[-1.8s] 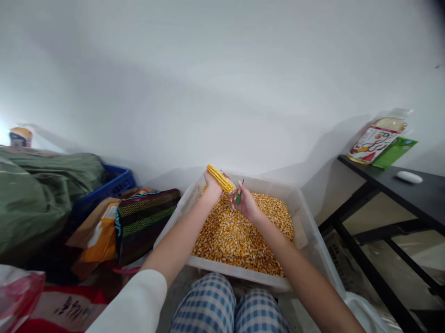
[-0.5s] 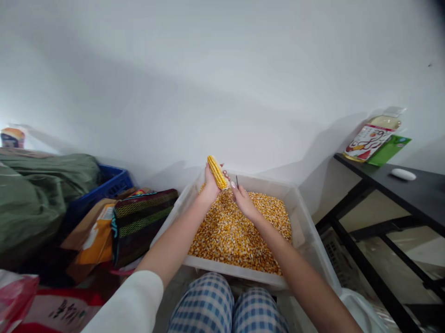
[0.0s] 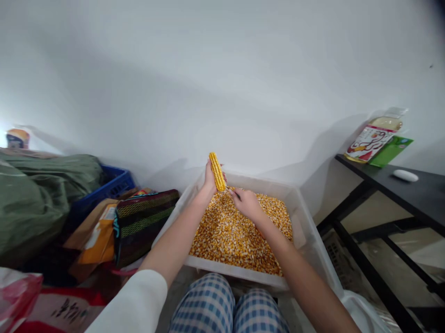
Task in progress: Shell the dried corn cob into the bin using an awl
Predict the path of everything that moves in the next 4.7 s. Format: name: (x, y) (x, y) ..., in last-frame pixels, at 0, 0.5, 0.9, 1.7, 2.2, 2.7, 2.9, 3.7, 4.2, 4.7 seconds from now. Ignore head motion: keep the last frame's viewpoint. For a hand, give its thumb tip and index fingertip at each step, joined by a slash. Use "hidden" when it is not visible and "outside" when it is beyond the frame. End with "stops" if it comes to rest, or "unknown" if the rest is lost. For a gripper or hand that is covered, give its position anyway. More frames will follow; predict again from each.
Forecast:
yellow dried corn cob: (218, 172) (222, 173) (225, 174) (229, 179) (227, 179) (226, 177) (227, 176) (221, 175) stops

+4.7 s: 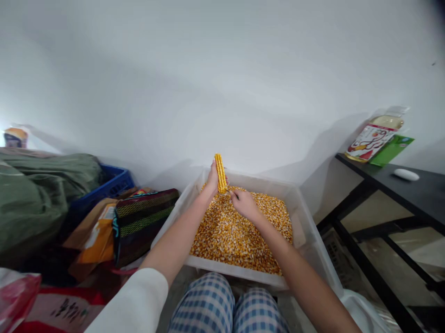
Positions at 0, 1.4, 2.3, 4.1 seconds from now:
yellow dried corn cob: (220, 173) (237, 185) hidden (222, 172)
green-handled awl: (234, 193) (236, 199) (240, 186) (239, 189)
left hand: (213, 161)/(226, 168) (231, 167)/(236, 169) unknown
right hand: (231, 193)/(231, 201) (234, 201)/(236, 209) (234, 185)/(231, 190) (236, 189)/(236, 191)

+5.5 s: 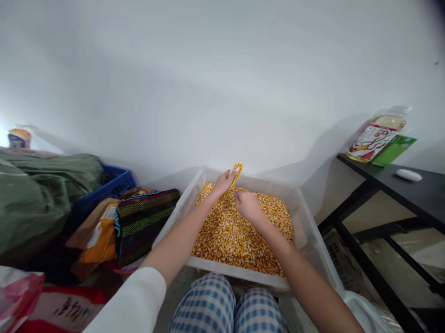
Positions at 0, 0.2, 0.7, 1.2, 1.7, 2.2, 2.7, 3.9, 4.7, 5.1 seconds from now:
yellow dried corn cob: (234, 180) (234, 181) (235, 181) (236, 182) (243, 186) (231, 180) (225, 177) (232, 180) (230, 178) (229, 178)
left hand: (236, 171)/(236, 177) (236, 172)/(236, 177) (237, 173)/(236, 180) (238, 175)/(237, 181) (246, 183)/(244, 186) (229, 167)/(232, 176) (217, 162)/(229, 172) (233, 168)/(235, 176) (225, 166)/(229, 174) unknown

